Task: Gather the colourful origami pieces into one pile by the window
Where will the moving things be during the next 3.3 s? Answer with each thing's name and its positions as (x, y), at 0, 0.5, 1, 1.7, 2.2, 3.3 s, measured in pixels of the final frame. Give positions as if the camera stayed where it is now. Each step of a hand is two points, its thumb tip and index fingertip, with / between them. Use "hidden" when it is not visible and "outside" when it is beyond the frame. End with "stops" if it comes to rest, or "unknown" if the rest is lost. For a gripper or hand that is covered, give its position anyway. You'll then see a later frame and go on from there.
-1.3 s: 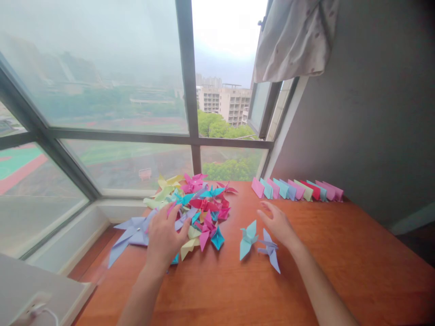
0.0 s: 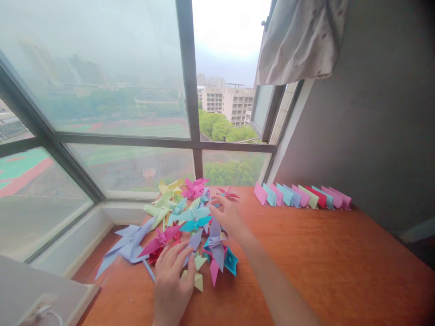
pink and blue paper planes: (265, 194) (265, 194) (261, 194) (191, 201) stops
pink, blue and lavender paper planes: (286, 196) (286, 196) (286, 196) (286, 196) (283, 194) (261, 199)
left hand: (190, 257)/(195, 249) (193, 282)/(200, 271) (193, 283)/(202, 271) (185, 276)/(191, 264) (187, 274)/(192, 261) (189, 273)/(193, 260)
right hand: (210, 206)/(209, 199) (268, 199)/(270, 194) (269, 197)/(266, 197) (205, 192)/(200, 188) (284, 197)/(285, 192) (274, 201)/(270, 199)

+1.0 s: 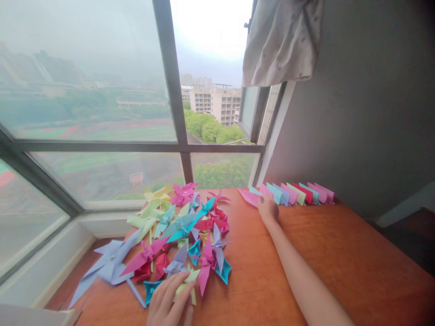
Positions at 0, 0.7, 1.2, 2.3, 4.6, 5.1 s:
pink and blue paper planes: (252, 196) (180, 210) stops
pink, blue and lavender paper planes: (276, 193) (276, 193) (273, 193) (253, 201) (215, 213) (215, 213)
pink, green and red paper planes: (299, 194) (299, 194) (299, 194) (299, 194) (294, 196) (206, 229)
left hand: (184, 299)/(193, 284) (175, 293)/(181, 279) (177, 290)/(182, 276) (179, 289)/(184, 274) (180, 289)/(184, 274) (177, 290)/(185, 280)
right hand: (260, 198)/(257, 198) (194, 199)/(189, 195) (274, 198)/(275, 192) (265, 202)/(261, 201) (304, 204)/(302, 207) (224, 228)/(214, 229)

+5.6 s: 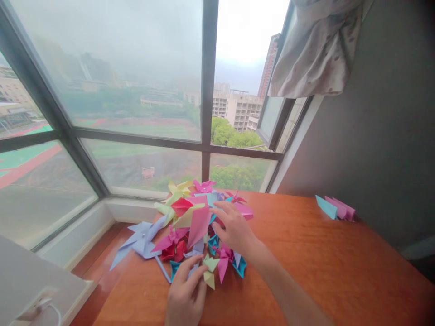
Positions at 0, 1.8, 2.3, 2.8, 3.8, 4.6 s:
blue and two pink paper planes: (336, 207) (330, 206) (271, 241) (230, 247) stops
right hand: (216, 223)/(207, 212) (340, 212)/(338, 213) (286, 243)/(279, 240) (237, 245)/(236, 227) (241, 262)/(238, 259) (242, 262)/(238, 266)

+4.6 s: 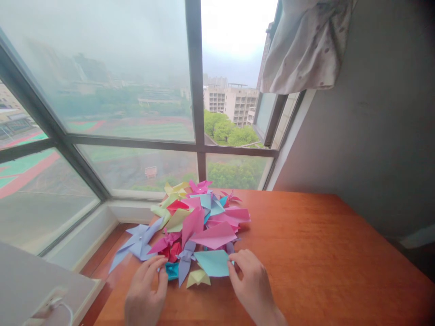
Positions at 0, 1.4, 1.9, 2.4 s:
pink, green and red paper planes: (184, 218) (188, 214) (195, 221) (197, 218)
blue and two pink paper planes: (215, 250) (211, 237) (220, 236) (222, 237)
teal square origami boat: (171, 270) (186, 280) stops
pale yellow origami boat: (198, 278) (208, 282) (211, 280) (211, 280)
left hand: (164, 271)/(168, 262) (194, 217)/(190, 205) (204, 234)/(207, 217) (197, 227)/(199, 213)
right hand: (233, 263)/(228, 266) (221, 262)/(216, 248) (234, 257)/(230, 252) (232, 264)/(227, 250)

